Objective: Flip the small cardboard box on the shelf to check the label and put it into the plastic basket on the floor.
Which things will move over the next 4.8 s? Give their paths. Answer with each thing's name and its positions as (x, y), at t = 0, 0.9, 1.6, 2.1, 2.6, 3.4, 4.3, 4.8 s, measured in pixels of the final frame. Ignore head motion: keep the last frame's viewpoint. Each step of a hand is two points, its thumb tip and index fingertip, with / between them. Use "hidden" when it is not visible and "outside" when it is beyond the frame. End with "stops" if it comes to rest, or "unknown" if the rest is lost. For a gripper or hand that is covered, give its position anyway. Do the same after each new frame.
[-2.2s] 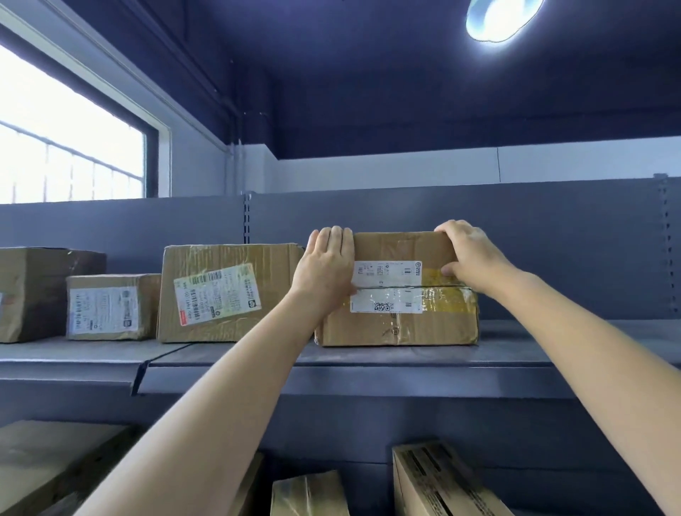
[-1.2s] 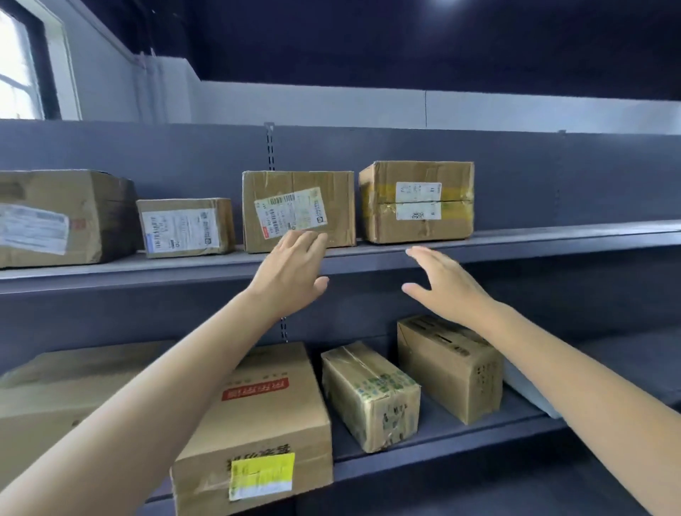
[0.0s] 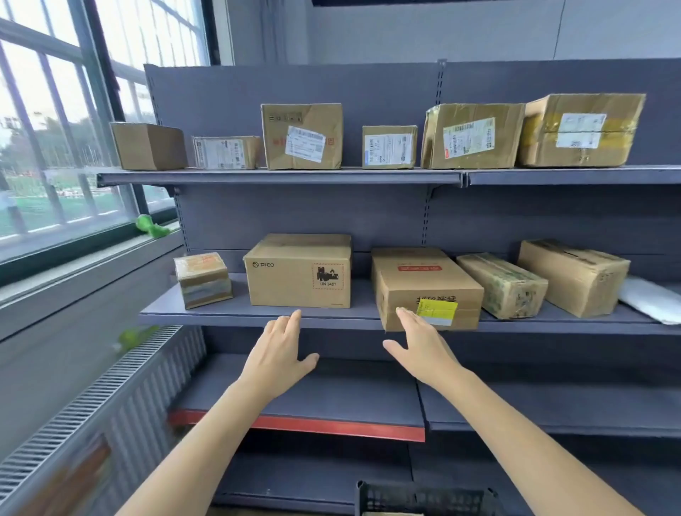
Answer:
small taped cardboard box with handwriting: (203, 280) (203, 280) (203, 280) (198, 276) (200, 274) (194, 271) (193, 271) (171, 267)
left hand: (319, 346)/(298, 301) (170, 317)/(158, 290) (171, 281)/(162, 267) (182, 268)/(184, 265) (179, 288)/(187, 287) (176, 279)/(177, 266) (159, 261)/(158, 247) (168, 256)/(170, 254)
right hand: (385, 335)/(396, 301) (214, 304)/(227, 279) (208, 282)/(223, 272) (221, 265)/(219, 270) (178, 273)/(185, 267) (194, 281)/(188, 280) (198, 302)/(202, 288) (206, 312)/(218, 297)

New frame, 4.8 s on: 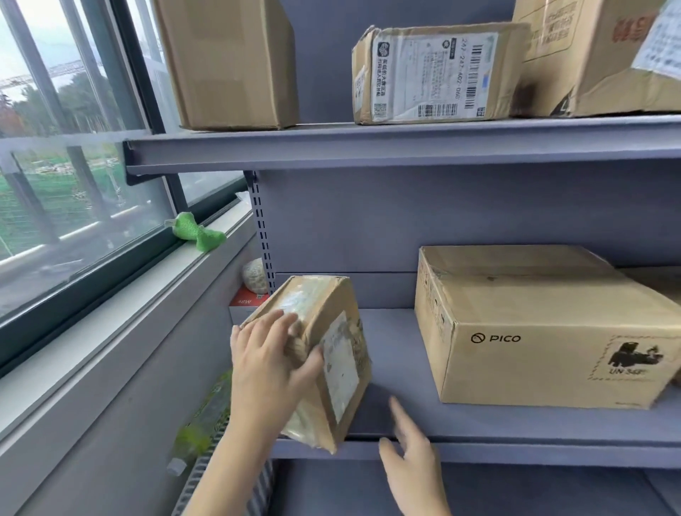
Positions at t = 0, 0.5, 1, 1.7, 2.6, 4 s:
small taped cardboard box with handwriting: (311, 360) (277, 367) (300, 382) (351, 393) outside outside
left hand: (318, 347)/(301, 326) (225, 371)/(220, 336) (237, 412)/(239, 393) (285, 412)/(291, 388) outside outside
right hand: (379, 440)/(385, 395) (319, 431)/(309, 406) (353, 413)/(360, 368) (403, 453)/(409, 409) unknown

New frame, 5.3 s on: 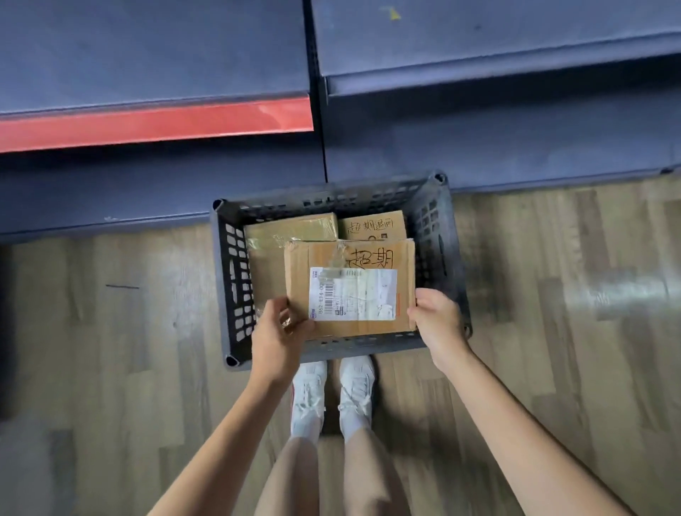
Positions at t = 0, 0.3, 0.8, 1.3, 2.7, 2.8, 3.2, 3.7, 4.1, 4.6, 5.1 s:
small taped cardboard box with handwriting: (350, 288) (356, 297) (372, 258) (380, 236) (383, 228) (386, 227) (383, 229) stops
left hand: (310, 320)/(300, 306) (320, 326)/(311, 318) (340, 285)/(330, 275) (351, 262)/(343, 252) (359, 253)/(348, 240) (363, 254)/(351, 240) (357, 256)/(347, 244) (356, 254)/(347, 243) (356, 256)/(349, 247) (328, 250)/(309, 225) (251, 243)/(218, 188)
right hand: (415, 314)/(398, 306) (413, 314)/(398, 306) (414, 273)/(408, 269) (415, 253)/(421, 239) (404, 257)/(428, 227) (406, 257)/(432, 226) (403, 258)/(429, 229) (402, 254)/(427, 225) (404, 253)/(424, 225) (399, 258)/(409, 225) (405, 230)/(419, 166)

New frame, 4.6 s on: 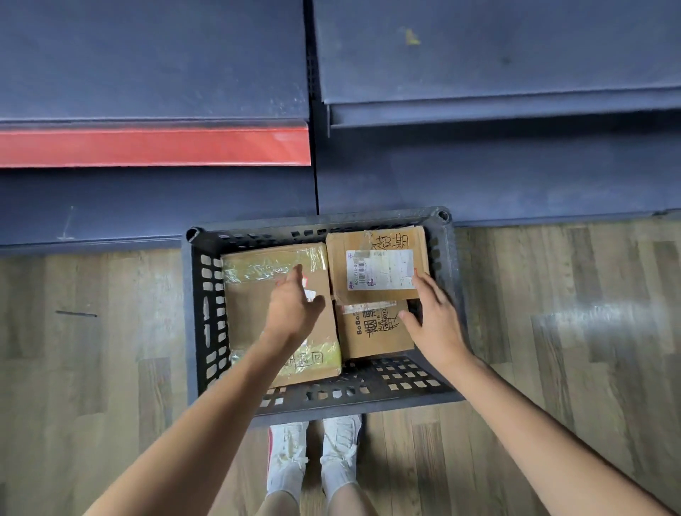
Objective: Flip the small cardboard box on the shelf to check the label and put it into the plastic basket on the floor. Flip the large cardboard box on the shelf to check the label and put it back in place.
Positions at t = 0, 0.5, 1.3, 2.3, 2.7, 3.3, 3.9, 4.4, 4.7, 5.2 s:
left hand: (318, 295)/(297, 263) (220, 353)/(175, 262) unknown
right hand: (400, 308)/(412, 270) (445, 337)/(463, 244) unknown

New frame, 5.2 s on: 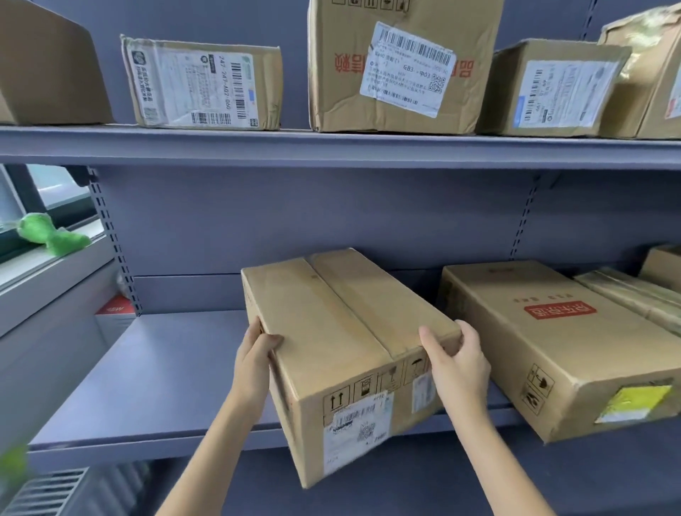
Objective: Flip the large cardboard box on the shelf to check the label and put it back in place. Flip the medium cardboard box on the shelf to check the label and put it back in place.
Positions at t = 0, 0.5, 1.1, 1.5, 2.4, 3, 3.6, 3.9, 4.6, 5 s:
large PICO cardboard box: (346, 362) (334, 359) (225, 359) (219, 356) (212, 340) stops
cardboard box with red logo and yellow label: (564, 346) (564, 346) (564, 346) (564, 346) (564, 346) (564, 346) (560, 344) (548, 344) (494, 349) (492, 349)
left hand: (278, 341)/(287, 314) (256, 341)/(249, 321) (114, 368)/(110, 338) (143, 391)/(104, 342) (292, 378)/(281, 316) (552, 428)/(516, 364) (583, 377)/(527, 353) (554, 370)/(532, 364) (461, 433)/(469, 423) (552, 415)/(496, 342)
right hand: (424, 326)/(453, 315) (416, 348)/(421, 343) (295, 356)/(298, 348) (264, 369)/(285, 319) (387, 407)/(431, 367) outside outside (666, 364)/(665, 357) (642, 360)/(655, 310) (607, 365)/(604, 314)

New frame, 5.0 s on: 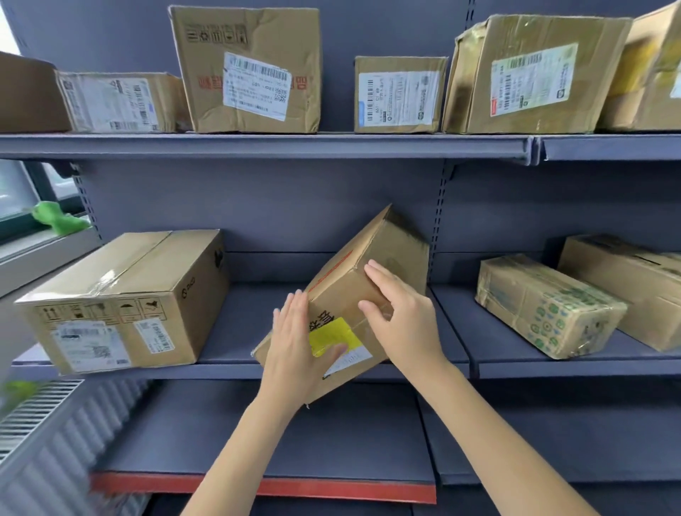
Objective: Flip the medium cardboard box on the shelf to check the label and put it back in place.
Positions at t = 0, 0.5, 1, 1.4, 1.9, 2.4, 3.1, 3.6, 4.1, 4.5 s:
large PICO cardboard box: (128, 301) (128, 301) (128, 301) (128, 301) (128, 301) (128, 301) (128, 301) (126, 296) (111, 290) (154, 276)
cardboard box with red logo and yellow label: (346, 306) (339, 301) (299, 310) (289, 318) (287, 322) (298, 330) (294, 315) (296, 308) (283, 303) (287, 301)
left hand: (344, 345)/(306, 289) (371, 352)/(323, 286) (319, 331)/(222, 320) (276, 343)/(187, 354) (200, 363)/(180, 360) (231, 391)/(211, 397) (235, 338)/(217, 334) (185, 305)/(134, 288) (161, 308)/(122, 287) (231, 279)/(212, 249)
right hand: (362, 302)/(366, 265) (386, 285)/(387, 255) (360, 394)/(362, 402) (349, 376)/(341, 376) (337, 392)/(340, 381) (368, 373)/(372, 356) (359, 315)/(366, 308) (362, 313)/(367, 307) (351, 310)/(358, 304) (411, 322)/(422, 315)

